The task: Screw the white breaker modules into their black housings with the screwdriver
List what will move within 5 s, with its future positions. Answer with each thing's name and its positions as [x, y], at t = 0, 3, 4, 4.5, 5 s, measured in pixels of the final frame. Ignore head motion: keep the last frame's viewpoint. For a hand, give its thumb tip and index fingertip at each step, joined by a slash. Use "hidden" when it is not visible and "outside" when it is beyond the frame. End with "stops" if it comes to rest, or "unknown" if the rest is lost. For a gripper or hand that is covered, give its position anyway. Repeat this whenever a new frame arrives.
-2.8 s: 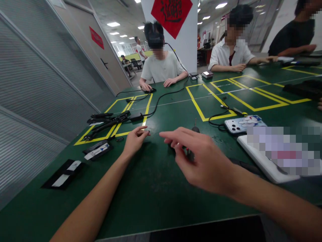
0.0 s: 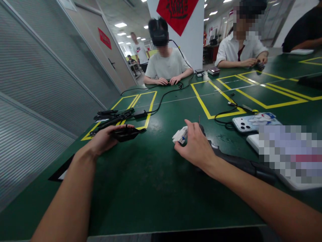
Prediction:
white breaker module: [180, 136] [117, 157] [118, 150] [118, 153] [118, 150]
black breaker housing: [126, 134] [125, 158] hidden hidden hidden
small black retaining clip: [143, 130] [140, 132] [117, 143] [121, 141] [120, 143]
left hand: [122, 126]/[133, 127] [120, 153]/[127, 146] [119, 144]/[123, 141] [118, 148]/[124, 143] unknown
right hand: [178, 141]/[186, 120] [144, 131]/[143, 131] [122, 146]/[118, 143] [122, 144]/[121, 141] [122, 146]/[120, 141]

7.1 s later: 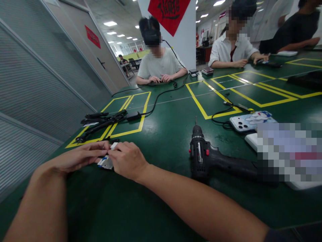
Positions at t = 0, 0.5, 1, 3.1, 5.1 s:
white breaker module: [108, 158] [110, 158] [110, 158] [161, 150] [181, 151]
black breaker housing: hidden [119, 153] [119, 153] [162, 150] [181, 150]
left hand: [108, 152]/[110, 150] [107, 155]/[114, 147] [109, 156]/[116, 145] [162, 146]/[166, 140] [183, 148]/[182, 141]
right hand: [110, 156]/[111, 155] [113, 151]/[121, 150] [115, 153]/[121, 147] [225, 177]/[217, 155] unknown

